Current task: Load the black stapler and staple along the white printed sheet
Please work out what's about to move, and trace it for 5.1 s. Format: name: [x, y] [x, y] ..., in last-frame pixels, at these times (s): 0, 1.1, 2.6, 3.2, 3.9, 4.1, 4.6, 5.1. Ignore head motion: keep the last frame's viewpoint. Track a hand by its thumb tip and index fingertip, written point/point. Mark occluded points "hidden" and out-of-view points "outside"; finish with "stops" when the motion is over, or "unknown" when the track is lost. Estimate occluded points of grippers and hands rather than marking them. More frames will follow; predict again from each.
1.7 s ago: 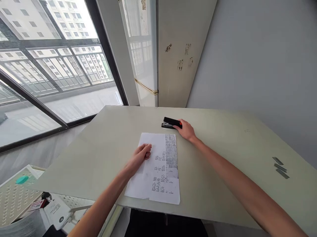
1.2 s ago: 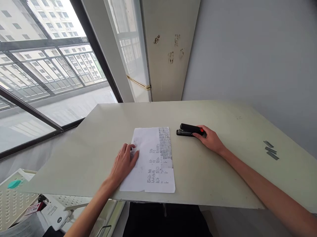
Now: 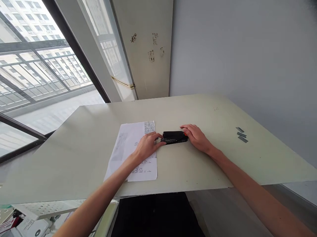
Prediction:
single silver staple strip: hidden [139, 138] [149, 132] [155, 140] [158, 140] [157, 141] hidden hidden
left hand: [166, 141]/[164, 140] [140, 138]/[144, 137] [147, 132]/[151, 135] [153, 142]/[156, 139] [157, 142]/[160, 140] [155, 143]/[157, 139] [158, 142]/[159, 137] [166, 139]/[165, 131]
right hand: [185, 129]/[179, 129] [178, 140]/[178, 136] [178, 140]/[178, 136] [178, 140]/[178, 136] stops

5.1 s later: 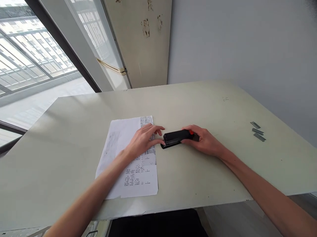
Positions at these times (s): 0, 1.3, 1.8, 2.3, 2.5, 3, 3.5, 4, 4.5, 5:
black stapler with orange button: [178, 138] [178, 147] [181, 156] [178, 158] [177, 158] [172, 163] [169, 161] stops
white printed sheet: [129, 156] [127, 179] [132, 179] [137, 177] [135, 177] [136, 173] stops
left hand: [167, 142]/[166, 131] [122, 219]/[136, 196] [120, 223]/[145, 200] [154, 234]/[157, 189] [155, 234]/[161, 180] [165, 200]/[170, 171] [169, 197]/[171, 169] [167, 197]/[171, 170] [169, 195]/[172, 168] [169, 193]/[171, 168]
right hand: [182, 140]/[181, 134] [181, 150]/[181, 141] [182, 159]/[180, 149] [183, 156]/[178, 145] [168, 139]/[165, 136] [147, 143]/[147, 140] [148, 144]/[148, 139] [152, 141]/[151, 141] stops

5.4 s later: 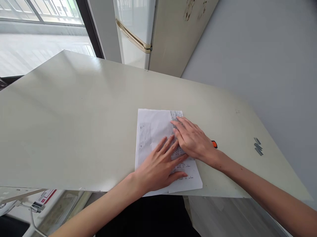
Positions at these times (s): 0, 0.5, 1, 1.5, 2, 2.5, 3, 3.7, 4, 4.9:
black stapler with orange button: [203, 144] [190, 147] [202, 148] [205, 148] [205, 146] [208, 144] [211, 144] [223, 138] [212, 143] [206, 143]
white printed sheet: [164, 149] [164, 149] [164, 149] [164, 149] [164, 149] [164, 149] [164, 149] [164, 149] [164, 149] [158, 145]
left hand: [189, 176]/[190, 154] [171, 174]/[177, 153] [140, 167]/[144, 146] [137, 164]/[140, 144] [136, 162]/[139, 141] [134, 159]/[141, 143] [132, 169]/[146, 162] [141, 177]/[151, 161] [145, 197]/[153, 169] [127, 182]/[145, 170]
right hand: [176, 130]/[172, 122] [178, 127]/[173, 119] [205, 155]/[201, 142] [208, 153]/[206, 145] [211, 152]/[209, 144] [214, 149]/[212, 143] [221, 148]/[216, 141] [233, 142]/[222, 135] [221, 148]/[219, 140] [212, 152]/[212, 143]

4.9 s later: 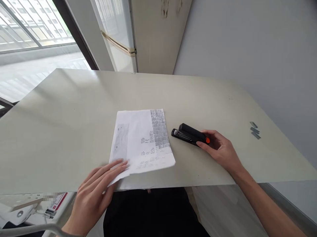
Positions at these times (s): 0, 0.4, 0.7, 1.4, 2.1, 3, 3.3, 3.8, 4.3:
black stapler with orange button: [192, 135] [190, 134] [190, 134] [190, 134] [190, 134] [188, 131] [166, 114] stops
white printed sheet: [141, 142] [147, 150] [147, 158] [217, 115] [207, 109] [211, 107] stops
left hand: [114, 179]/[128, 167] [128, 192]/[144, 179] [137, 225]/[145, 200] [131, 145]/[129, 132] [144, 111]/[143, 106] [153, 110]/[153, 104] [150, 106]/[153, 105] [141, 96]/[144, 100] [133, 88]/[141, 95]
right hand: [198, 142]/[199, 134] [179, 177]/[163, 172] [165, 171]/[155, 163] [236, 123]/[228, 122] [202, 113]/[204, 105] [183, 130]/[174, 119] [163, 114]/[156, 108] [178, 100]/[171, 108] [168, 119]/[163, 110]

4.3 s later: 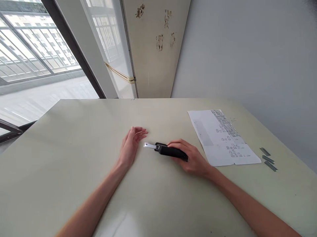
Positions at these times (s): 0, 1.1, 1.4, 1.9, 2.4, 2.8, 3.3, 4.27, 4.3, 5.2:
black stapler with orange button: [171, 152] [175, 144] [175, 144] [166, 140] [135, 116] [135, 113] stops
white printed sheet: [220, 137] [220, 137] [220, 137] [220, 137] [220, 137] [220, 137] [220, 137] [214, 131] [214, 131] [138, 167]
single silver staple strip: hidden hidden hidden hidden [129, 148] [137, 148] [240, 139] hidden hidden hidden
bunch of grey staple strips: [268, 159] [268, 159] [268, 159] [268, 159] [268, 159] [268, 159] [268, 159] [268, 159] [268, 159] [264, 152]
left hand: [133, 126]/[142, 130] [142, 136]/[143, 136] [150, 145]/[150, 133] [147, 139]/[148, 139] [127, 133]/[132, 132] [130, 131]/[146, 131] [144, 136]/[153, 135] [145, 137]/[150, 133] [145, 137]/[150, 133] [148, 160]/[152, 143]
right hand: [173, 156]/[167, 148] [177, 148]/[172, 141] [176, 147]/[172, 139] [166, 142]/[162, 135] [136, 122]/[134, 112] [136, 155]/[136, 149] [242, 143]/[239, 140] [216, 153]/[217, 138] [216, 153]/[217, 138] [258, 154]/[280, 149]

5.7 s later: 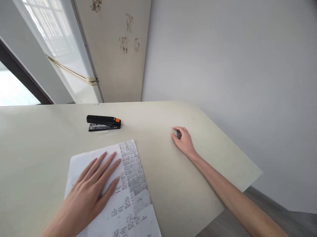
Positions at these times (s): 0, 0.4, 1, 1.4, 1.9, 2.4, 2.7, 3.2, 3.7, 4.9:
black stapler with orange button: [104, 123] [104, 123] [104, 123] [104, 123] [104, 123] [104, 123] [104, 123] [104, 123] [95, 132] [172, 152]
bunch of grey staple strips: [178, 134] [134, 126] [127, 131] [128, 136] stops
left hand: [121, 183]/[122, 161] [115, 186]/[118, 163] [112, 184]/[119, 162] [113, 184]/[120, 162] [113, 185]/[120, 164] [112, 190]/[121, 167] [112, 188]/[121, 167] [110, 191]/[119, 171] [107, 193]/[116, 172] [155, 166]/[157, 157]
right hand: [173, 133]/[172, 129] [128, 127]/[126, 123] [126, 116]/[121, 121] [129, 119]/[124, 124] [131, 121]/[126, 126] [128, 120]/[121, 123] [132, 119]/[126, 121] [118, 125]/[117, 121] [88, 139]/[90, 132] [185, 139]/[175, 143]

